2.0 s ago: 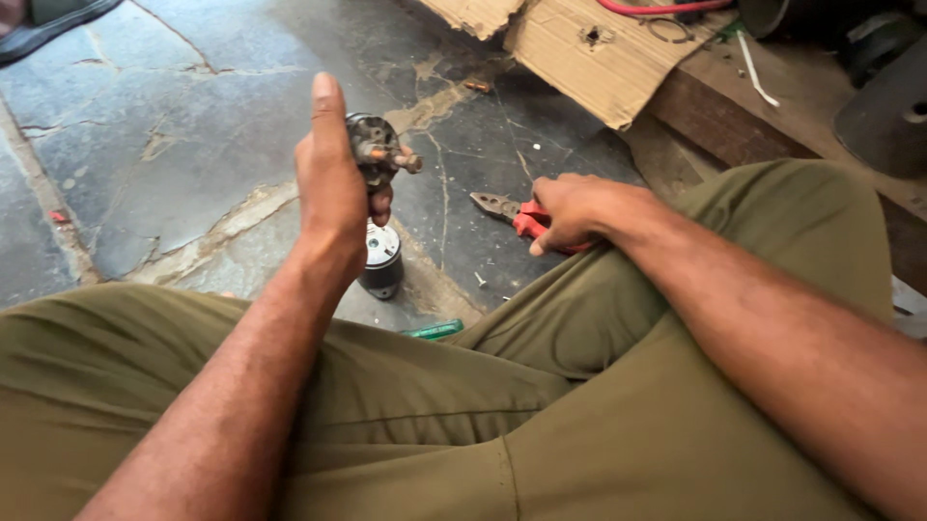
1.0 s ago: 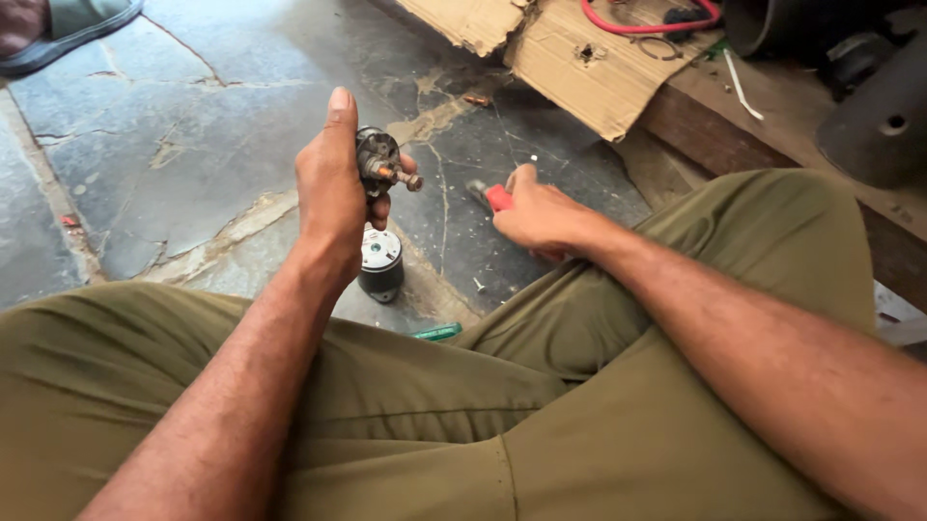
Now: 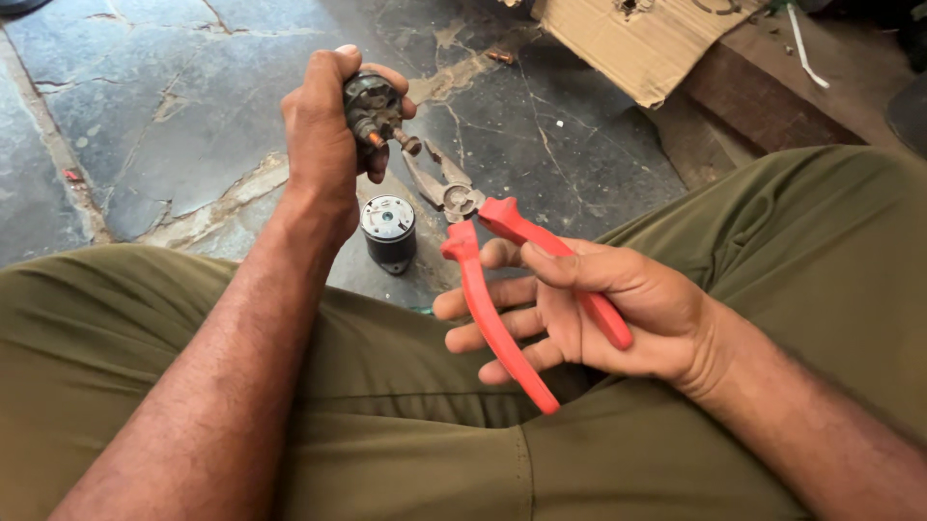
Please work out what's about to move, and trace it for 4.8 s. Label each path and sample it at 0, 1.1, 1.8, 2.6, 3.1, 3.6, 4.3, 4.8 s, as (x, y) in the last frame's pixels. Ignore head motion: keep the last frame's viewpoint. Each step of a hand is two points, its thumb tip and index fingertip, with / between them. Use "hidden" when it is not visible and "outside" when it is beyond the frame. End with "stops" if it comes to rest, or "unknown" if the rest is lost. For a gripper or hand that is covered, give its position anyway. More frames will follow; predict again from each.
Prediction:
black solenoid cap with two studs: (371, 110) (375, 114) (371, 119) (367, 106) (386, 123) (387, 134) (367, 134) (351, 145)
red-handled pliers: (481, 232) (486, 232) (474, 230) (484, 230) (505, 238) (494, 246) (477, 221) (483, 176)
small metal hex nut: (411, 145) (417, 150) (407, 150) (410, 143) (439, 155) (423, 173) (398, 167) (386, 160)
left hand: (342, 50)/(394, 88) (342, 51)/(398, 86) (335, 41)/(386, 102) (312, 20)/(391, 84) (358, 46)/(411, 98) (369, 68)/(408, 121) (322, 49)/(357, 139) (301, 63)/(354, 152)
right hand: (536, 239)/(483, 255) (518, 258)/(490, 268) (507, 252)/(460, 257) (545, 218)/(505, 262) (534, 245)/(508, 282) (490, 273)/(479, 276) (494, 269)/(510, 243) (534, 204)/(488, 179)

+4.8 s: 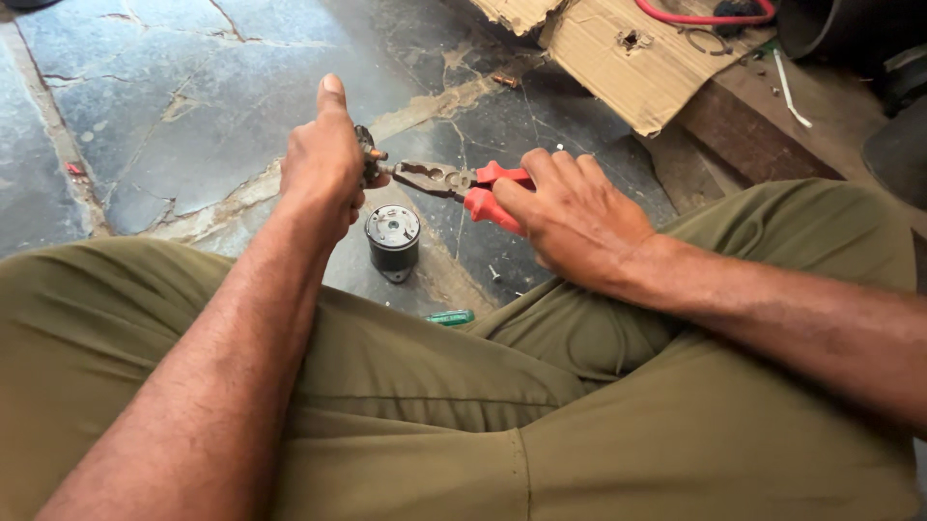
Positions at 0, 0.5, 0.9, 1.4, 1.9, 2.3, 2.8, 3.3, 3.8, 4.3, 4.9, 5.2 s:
black solenoid cap with two studs: (365, 153) (354, 131) (346, 117) (351, 118) (355, 118) (357, 120) (362, 125) (339, 122) (349, 110) (348, 97) (344, 94) (359, 113)
red-handled pliers: (490, 190) (481, 217) (475, 203) (476, 203) (478, 206) (480, 210) (481, 198) (478, 176) (470, 199) (479, 183) (480, 179) (477, 203)
small metal hex nut: (398, 169) (391, 156) (389, 140) (392, 149) (394, 148) (395, 155) (398, 159) (383, 143) (393, 133) (397, 120) (395, 117) (400, 144)
left hand: (325, 75)/(367, 161) (305, 54)/(351, 137) (264, 36)/(361, 105) (269, 35)/(369, 102) (285, 33)/(372, 103) (293, 37)/(373, 102) (309, 54)/(368, 125) (268, 49)/(348, 109) (261, 30)/(366, 81) (251, 29)/(368, 63) (243, 28)/(362, 58) (278, 35)/(375, 90)
right hand: (536, 219)/(495, 193) (487, 247)/(474, 249) (512, 198)/(488, 244) (516, 195)/(497, 243) (510, 201)/(501, 247) (491, 228)/(480, 246) (505, 240)/(500, 218) (505, 225)/(488, 193) (514, 185)/(483, 242) (530, 162)/(501, 221) (530, 159)/(509, 215) (493, 211)/(495, 246)

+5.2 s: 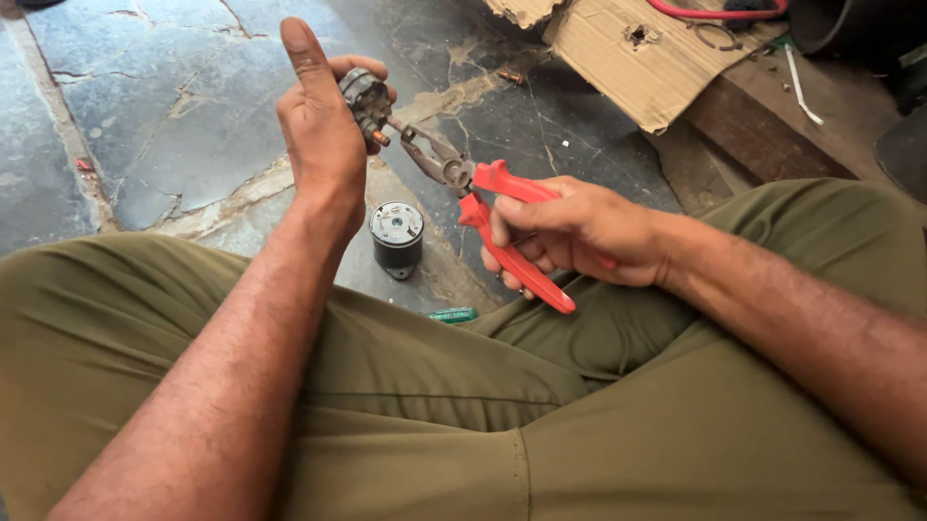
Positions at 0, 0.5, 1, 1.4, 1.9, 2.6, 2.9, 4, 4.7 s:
black solenoid cap with two studs: (366, 103) (372, 132) (366, 113) (354, 102) (358, 97) (381, 148) (390, 168) (467, 190) (450, 204)
red-handled pliers: (485, 195) (506, 164) (490, 187) (483, 182) (491, 173) (500, 191) (516, 175) hidden (628, 212)
small metal hex nut: (408, 135) (413, 144) (409, 124) (402, 113) (407, 109) (414, 175) (418, 172) (495, 205) hidden
left hand: (286, 22)/(383, 80) (325, 47)/(365, 139) (305, 34)/(349, 109) (274, 37)/(343, 83) (277, 38)/(347, 78) (370, 61)/(375, 142) (370, 71)/(386, 171) (483, 102)/(455, 177) (446, 96)/(464, 207)
right hand: (502, 204)/(503, 239) (556, 209)/(510, 172) (510, 215)/(490, 229) (531, 164)/(497, 235) (543, 149)/(514, 216) (552, 232)/(517, 205) (566, 215)/(531, 188) (497, 181)/(489, 233) (481, 211)/(478, 191)

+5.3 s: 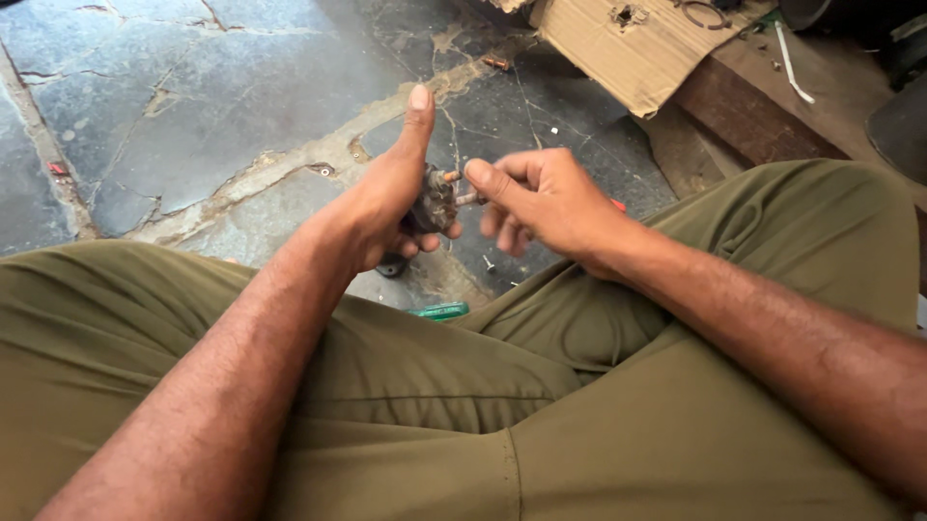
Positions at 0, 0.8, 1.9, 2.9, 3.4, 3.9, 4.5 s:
black solenoid cap with two studs: (435, 201) (430, 180) (407, 152) (346, 120) (340, 125) (328, 107) (333, 105)
red-handled pliers: (618, 205) (618, 205) (618, 205) (531, 212) (512, 203) (475, 148) (431, 197)
left hand: (417, 95)/(441, 150) (388, 69)/(458, 165) (389, 102)/(419, 136) (319, 97)/(374, 83) (306, 92)/(359, 94) (247, 42)/(345, 85) (246, 50)/(351, 88)
right hand: (479, 186)/(475, 199) (479, 191)/(468, 174) (525, 250)/(516, 238) (552, 265)/(548, 190) (530, 222)/(532, 194) (483, 186)/(491, 172) (476, 190)/(433, 215)

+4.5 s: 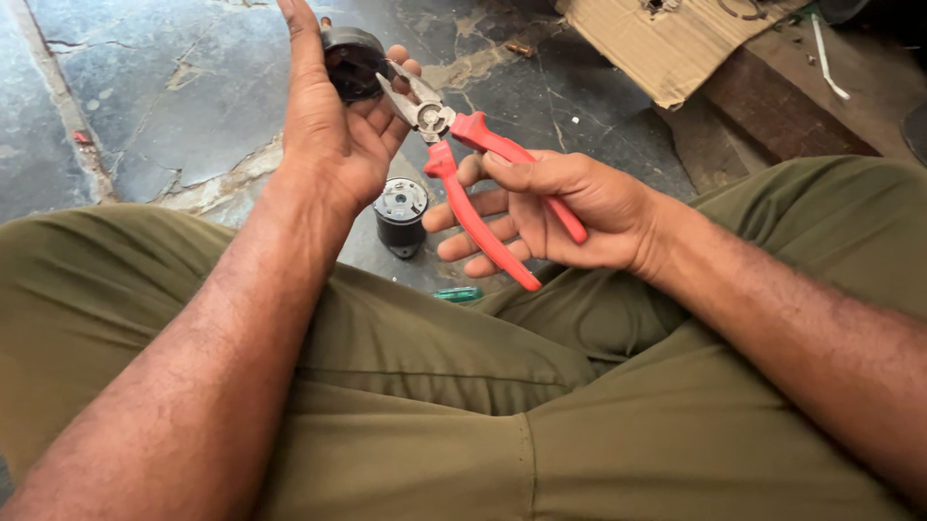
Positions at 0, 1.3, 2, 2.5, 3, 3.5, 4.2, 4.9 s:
black solenoid cap with two studs: (355, 64) (359, 59) (363, 59) (358, 71) (363, 73) (351, 83) (376, 81) (378, 75)
red-handled pliers: (455, 148) (465, 133) (459, 141) (441, 155) (454, 148) (455, 158) (471, 135) (465, 139)
left hand: outside/(374, 48) outside/(370, 46) outside/(360, 32) outside/(351, 30) (337, 7)/(375, 52) (315, 17)/(354, 60) (361, 14)/(382, 63) (354, 4)/(379, 52)
right hand: (498, 153)/(452, 180) (505, 137)/(479, 168) (487, 143)/(447, 159) (452, 161)/(431, 175) (461, 160)/(452, 176) (465, 175)/(454, 186) (483, 180)/(491, 141) (473, 179)/(500, 121)

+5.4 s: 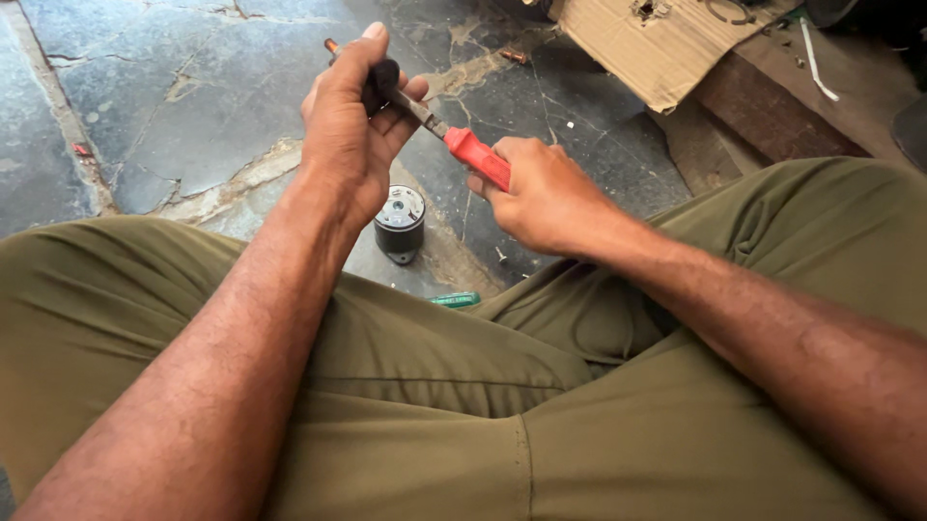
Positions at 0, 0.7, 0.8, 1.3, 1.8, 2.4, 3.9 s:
black solenoid cap with two studs: (381, 84) (346, 82) (350, 82) (358, 82) (361, 78) (371, 82) (377, 109)
red-handled pliers: (463, 145) (449, 164) (452, 164) (456, 157) (459, 155) (453, 162) (462, 167)
left hand: (371, 35)/(379, 68) (306, 21)/(357, 51) (314, 25)/(359, 54) (328, 23)/(364, 56) (333, 20)/(368, 54) (345, 20)/(383, 59) (362, 63)/(394, 90)
right hand: (468, 180)/(495, 179) (470, 169)/(429, 211) (470, 170)/(432, 209) (468, 164)/(435, 213) (459, 165)/(448, 213) (465, 164)/(437, 195) (473, 167)/(449, 197)

